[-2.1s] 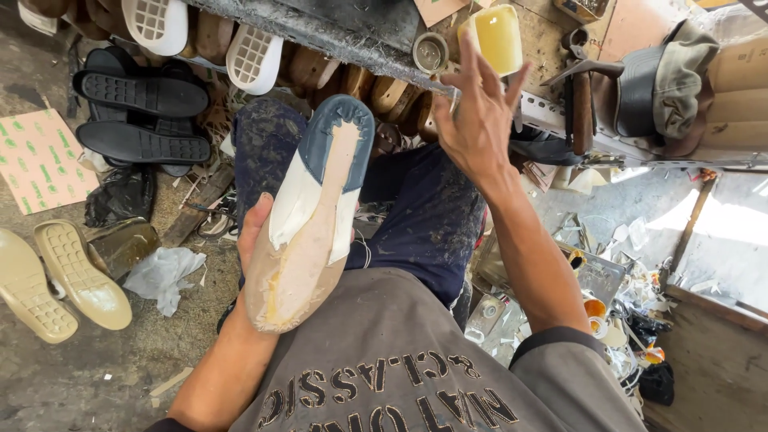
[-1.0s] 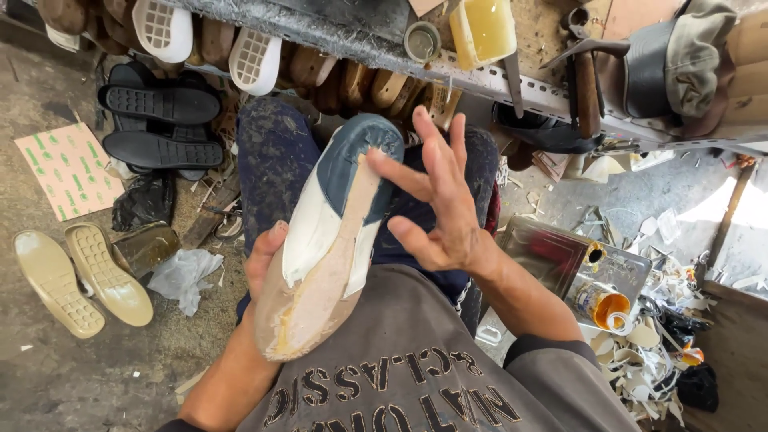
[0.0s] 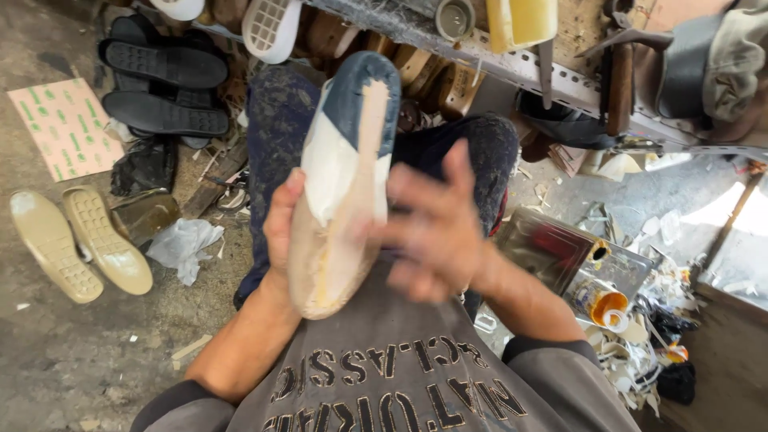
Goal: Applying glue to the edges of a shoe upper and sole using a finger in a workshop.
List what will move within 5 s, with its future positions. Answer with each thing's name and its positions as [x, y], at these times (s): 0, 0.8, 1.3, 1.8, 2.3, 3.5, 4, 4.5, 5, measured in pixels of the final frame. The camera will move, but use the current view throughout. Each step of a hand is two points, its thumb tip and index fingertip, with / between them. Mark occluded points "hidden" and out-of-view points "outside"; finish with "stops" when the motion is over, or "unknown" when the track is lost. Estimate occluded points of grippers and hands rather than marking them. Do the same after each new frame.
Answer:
navy, white and beige shoe upper on a last: [343, 186] [320, 167] [349, 187] [346, 187] [335, 167] [349, 194] [353, 218] [346, 226] [383, 261]
left hand: [298, 176]/[355, 170] [277, 147]/[333, 133] [298, 169]/[374, 160] [279, 171]/[372, 156] [272, 162]/[347, 138] [296, 207]/[360, 179] [305, 224]/[363, 201] [301, 219]/[374, 202] [350, 224]/[424, 233]
right hand: [404, 247]/[399, 206] [449, 45]/outside [435, 196]/[482, 112] [425, 297]/[449, 247] [396, 294]/[427, 257] [404, 292]/[387, 202] [398, 264]/[391, 175] [441, 250]/[434, 161] [490, 141]/[498, 98]

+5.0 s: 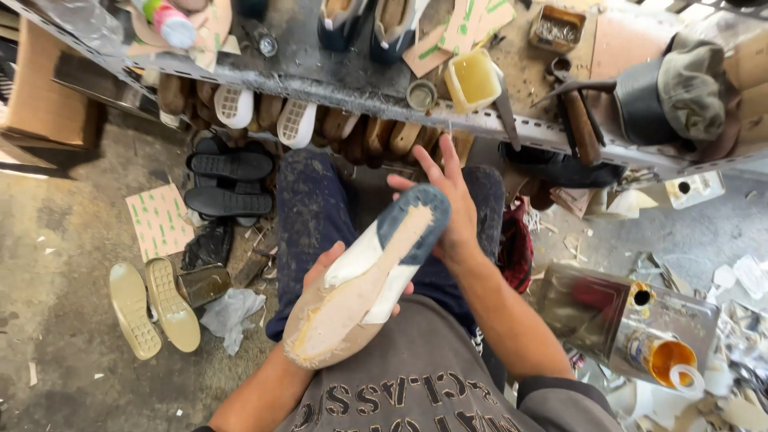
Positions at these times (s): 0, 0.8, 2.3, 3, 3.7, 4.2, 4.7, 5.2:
navy, white and beige shoe upper on a last: [366, 276] [266, 251] [295, 243] [436, 156] [446, 154] [454, 151] [446, 153] [446, 153]
left hand: [334, 244]/[401, 252] [223, 226]/[274, 204] [268, 265]/[288, 269] [419, 157]/[425, 173] [424, 148]/[432, 158] [429, 139]/[439, 153] [419, 151]/[429, 164] [408, 172]/[414, 179]
right hand: [432, 166]/[449, 142] [458, 207]/[484, 174] [485, 206]/[522, 182] [517, 235]/[565, 226] [516, 239]/[559, 229] [519, 237]/[563, 226] [518, 237]/[561, 224] [512, 227]/[556, 214]

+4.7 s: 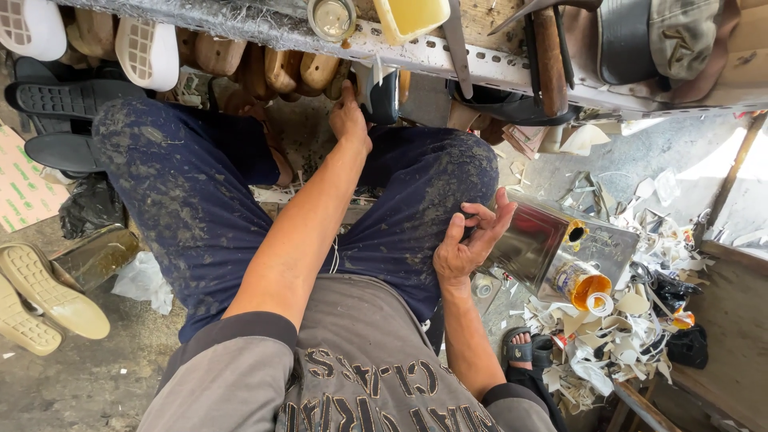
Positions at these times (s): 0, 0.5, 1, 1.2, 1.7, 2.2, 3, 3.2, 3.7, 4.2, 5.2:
navy, white and beige shoe upper on a last: hidden hidden hidden hidden [65, 204] [97, 230] outside outside outside outside [106, 324]
left hand: [344, 81]/[360, 97] [331, 113]/[341, 119] outside outside [6, 185]/[133, 148] [34, 231]/[140, 164] outside/[189, 340] outside/[191, 342] outside/[180, 330] outside/[173, 293] [77, 301]/[144, 206]
right hand: [463, 215]/[513, 205] [457, 203]/[509, 193] [419, 154]/[476, 124] [353, 84]/[388, 8] [317, 33]/outside [318, 77]/[330, 6] [301, 408]/outside [309, 403]/[317, 400] [302, 405]/outside [282, 410]/outside [316, 73]/[326, 7]

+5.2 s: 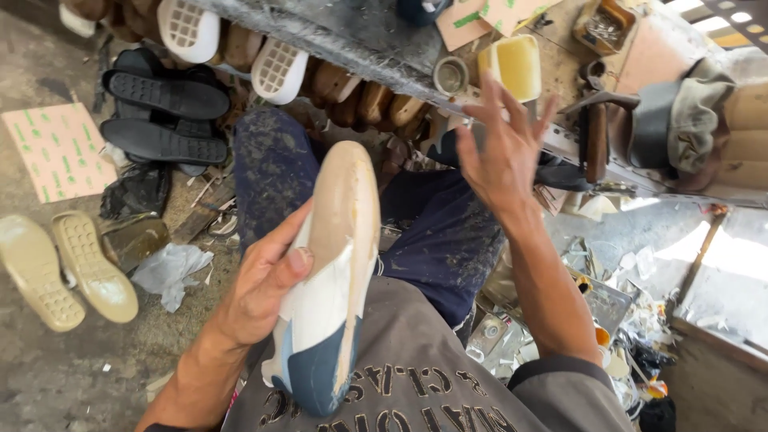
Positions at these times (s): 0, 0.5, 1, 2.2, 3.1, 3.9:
navy, white and beige shoe upper on a last: [329, 278] [367, 338] [368, 358] [360, 353] [362, 350] [362, 346]
left hand: [302, 258]/[323, 197] [359, 327]/[371, 241] [372, 341]/[383, 251] [364, 344]/[378, 250] [366, 359]/[381, 254] [366, 348]/[378, 250]
right hand: [458, 123]/[482, 81] [423, 343]/[454, 322] [434, 357]/[445, 365] [450, 361]/[481, 371] [460, 328]/[491, 320] [474, 264]/[548, 232]

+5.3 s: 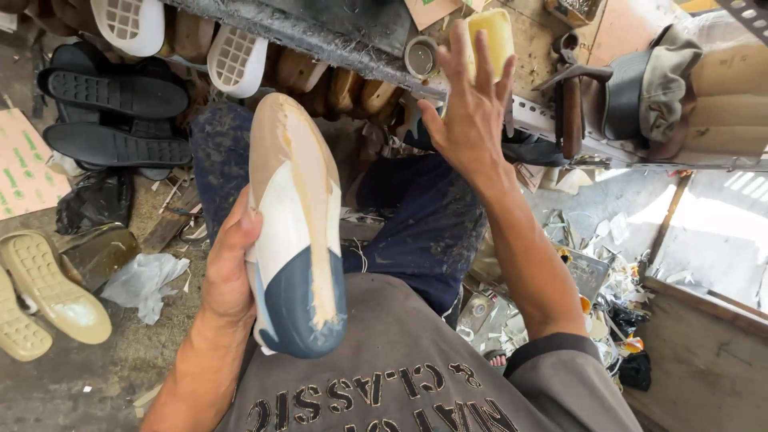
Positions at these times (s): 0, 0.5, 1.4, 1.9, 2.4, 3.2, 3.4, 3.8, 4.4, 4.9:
navy, white and beige shoe upper on a last: [295, 224] [293, 226] [381, 358] [385, 372] [375, 357] [354, 316] [347, 299] [313, 276] [323, 261] [350, 296]
left hand: [256, 215]/[284, 174] [247, 212]/[261, 158] [362, 349]/[369, 244] [377, 361]/[378, 258] [356, 356]/[358, 248] [345, 329]/[331, 228] [330, 305]/[318, 215] [284, 268]/[276, 197] [293, 257]/[284, 182] [329, 305]/[319, 212]
right hand: [417, 101]/[460, 33] [411, 84]/[448, 30] [444, 375]/[449, 379] [462, 359]/[508, 385] [435, 391]/[479, 398] [442, 412]/outside [464, 285]/[512, 259] [411, 95]/[443, 34] [446, 168]/[494, 118] [415, 372]/[456, 350]

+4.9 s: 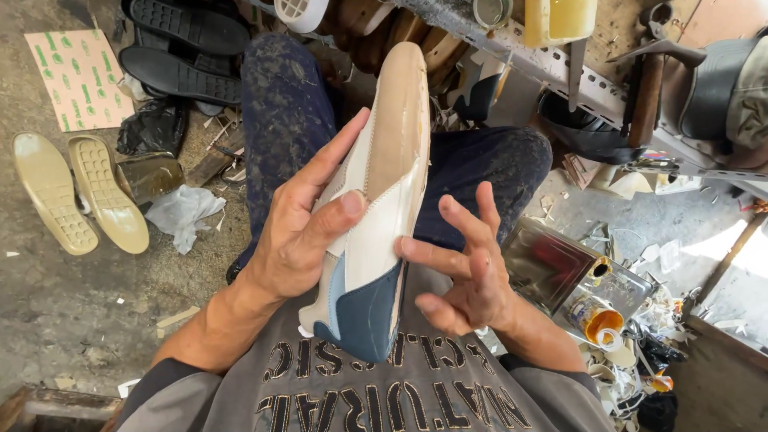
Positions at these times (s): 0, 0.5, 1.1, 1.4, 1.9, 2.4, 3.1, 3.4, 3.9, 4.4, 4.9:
navy, white and beige shoe upper on a last: [378, 204] [368, 198] [365, 203] [369, 226] [371, 230] [372, 230] [366, 200] [341, 160] [346, 166] [343, 167] [334, 160]
left hand: [357, 199]/[362, 118] [354, 202]/[354, 118] [348, 197]/[354, 119] [352, 201]/[371, 134] [358, 206]/[378, 138] [368, 204]/[381, 141] [348, 181]/[357, 117] [314, 152]/[318, 107] [326, 162]/[336, 116] [327, 166]/[336, 116] [315, 162]/[319, 109]
right hand: [430, 307]/[480, 273] [442, 325]/[499, 308] [440, 311]/[478, 282] [434, 275]/[470, 238] [435, 266]/[477, 216] [454, 254]/[528, 288] [413, 219]/[446, 163] [416, 200]/[486, 144] [413, 238]/[396, 225] [415, 259]/[403, 252] [483, 103]/[572, 42]

